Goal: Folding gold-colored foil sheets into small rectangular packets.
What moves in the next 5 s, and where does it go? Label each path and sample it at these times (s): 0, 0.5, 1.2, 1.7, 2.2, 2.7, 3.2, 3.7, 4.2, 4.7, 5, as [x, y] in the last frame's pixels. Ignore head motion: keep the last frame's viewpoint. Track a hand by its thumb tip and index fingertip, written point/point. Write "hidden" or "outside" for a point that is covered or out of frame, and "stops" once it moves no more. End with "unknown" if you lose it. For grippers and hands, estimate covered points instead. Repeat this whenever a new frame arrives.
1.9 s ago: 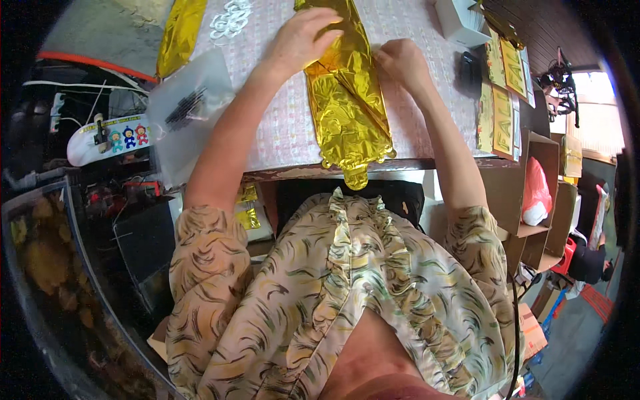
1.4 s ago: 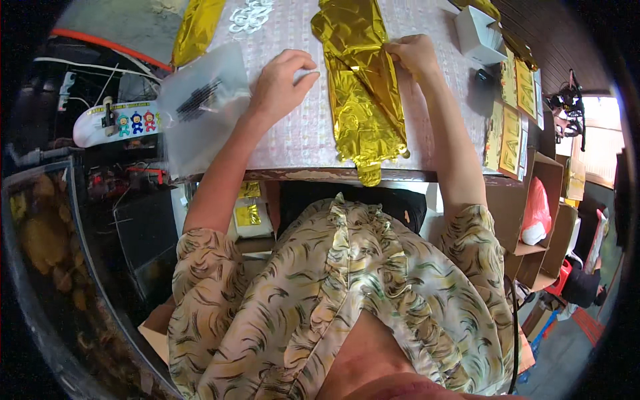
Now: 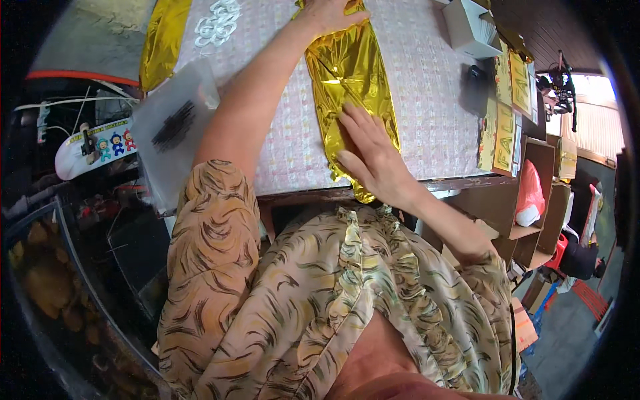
gold foil balloon sheet: [352, 85] [344, 70] [339, 66] [349, 65] [345, 66] [342, 67] [341, 66] [345, 69] [343, 77] [350, 82] [347, 83]
left hand: [366, 13]/[359, 0] outside [298, 2]/[296, 3] outside outside outside outside [315, 1]/outside [362, 34]/[364, 28] stops
right hand: [340, 157]/[346, 116] [342, 98]/[362, 59] [333, 100]/[358, 60] [343, 95]/[368, 59] [345, 93]/[370, 57] [354, 90]/[371, 56] [349, 91]/[363, 55] [337, 99]/[351, 64] [337, 102]/[349, 65] [330, 140]/[316, 96] [361, 145]/[340, 121]

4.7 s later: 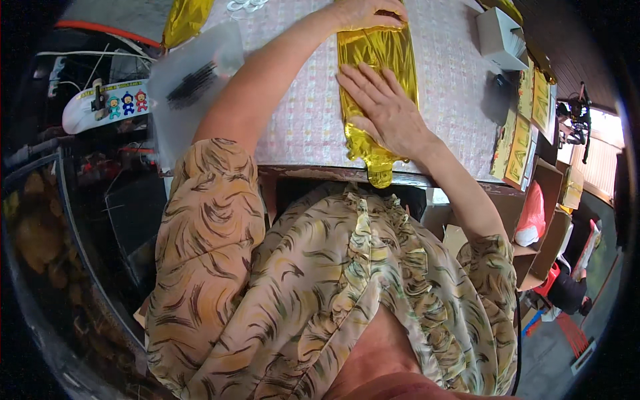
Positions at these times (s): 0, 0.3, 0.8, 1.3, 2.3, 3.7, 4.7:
gold foil balloon sheet: [378, 68] [373, 70] [373, 71] [376, 67] [373, 66] [362, 18] [362, 12]
left hand: [399, 27]/[401, 20] [397, 27]/[398, 19] [394, 24]/[399, 18] [356, 37]/[382, 38] [342, 66]/[385, 55] [340, 39]/[330, 38] [335, 45]/[321, 47]
right hand: [350, 121]/[343, 75] [382, 129]/[364, 101] [410, 65]/[394, 50] [411, 66]/[395, 49] [409, 61]/[394, 47] [394, 47]/[398, 42] [392, 25]/[405, 13]

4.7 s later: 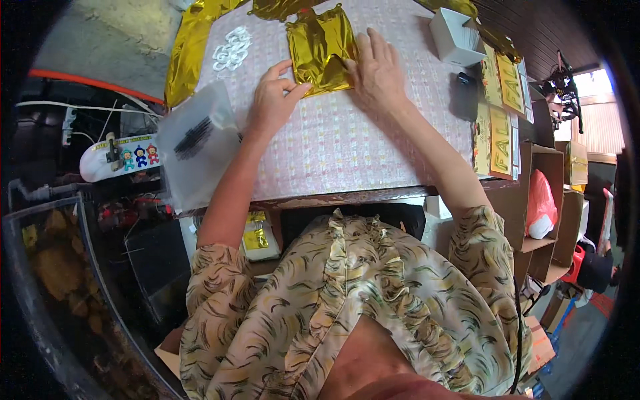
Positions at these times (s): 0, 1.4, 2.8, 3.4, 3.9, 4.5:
left hand: [306, 88]/[296, 92] [291, 44]/[282, 40] [347, 32]/[342, 20] [313, 76]/[314, 46] [314, 90]/[315, 52] [317, 93]/[313, 54]
right hand: [350, 58]/[359, 43] [344, 59]/[362, 39] [315, 98]/[328, 61] [318, 93]/[330, 58] [318, 94]/[330, 58] [317, 59]/[332, 26]

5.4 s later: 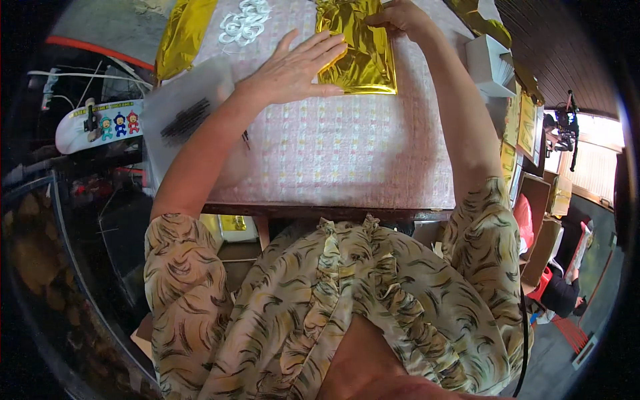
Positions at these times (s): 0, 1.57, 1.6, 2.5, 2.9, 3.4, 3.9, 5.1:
gold foil balloon sheet: [356, 47] [367, 103] stops
left hand: [335, 92]/[342, 45] [377, 85]/[396, 73] [377, 85]/[395, 73] [380, 87]/[400, 71] [379, 88]/[399, 72] [378, 90]/[397, 76] [376, 87]/[389, 74] [355, 56]/[371, 40]
right hand: [367, 19]/[380, 24] [403, 142]/[401, 131] [405, 143]/[402, 133] [422, 78]/[416, 59] [425, 76]/[411, 58] [423, 77]/[408, 56] [396, 77]/[403, 51] [373, 73]/[396, 49]

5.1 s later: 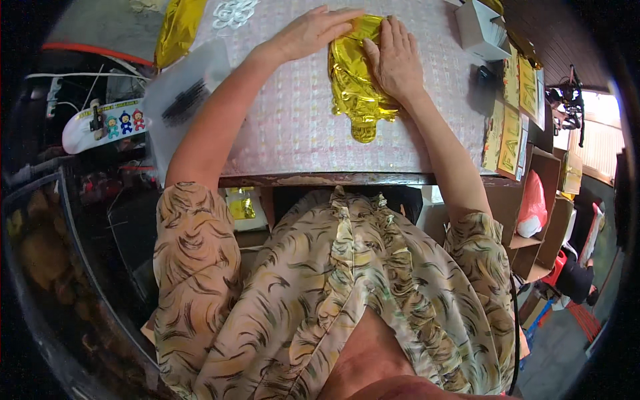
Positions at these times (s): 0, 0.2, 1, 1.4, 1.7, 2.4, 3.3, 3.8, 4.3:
gold foil balloon sheet: [363, 70] [364, 69] [360, 66] [360, 67] [362, 70] [367, 69] [366, 66] [366, 56] [368, 66]
left hand: [346, 27]/[360, 11] [347, 40]/[366, 25] [331, 63]/[332, 23] [341, 62]/[351, 6] [369, 51]/[369, 14] [368, 62]/[368, 16] [327, 72]/[354, 63] [325, 73]/[346, 61] [326, 70]/[336, 62]
right hand: [366, 42]/[387, 19] [364, 43]/[386, 18] [364, 42]/[380, 16] [360, 44]/[372, 16] [358, 47]/[371, 17] [409, 73]/[398, 61] [411, 69]/[399, 61] [412, 77]/[402, 66] [412, 79]/[399, 61]

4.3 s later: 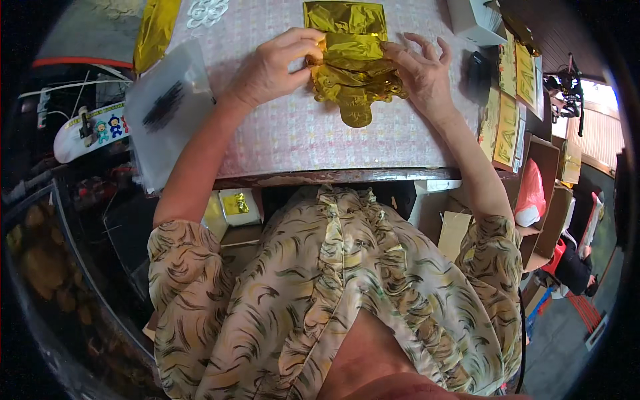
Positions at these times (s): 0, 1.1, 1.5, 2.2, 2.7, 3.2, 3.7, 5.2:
gold foil balloon sheet: [351, 56] [348, 31] stops
left hand: [306, 63]/[316, 54] [311, 51]/[298, 57] [310, 53]/[296, 57] [352, 56]/[365, 27] [349, 57]/[368, 26] [325, 56]/[319, 2] [329, 67]/[316, 9] [340, 54]/[351, 21]
right hand: [400, 67]/[384, 49] [386, 57]/[388, 58] [383, 58]/[388, 61] [383, 58]/[386, 56] [345, 62]/[374, 25] [346, 63]/[375, 24] [348, 63]/[375, 24] [364, 38]/[380, 10]

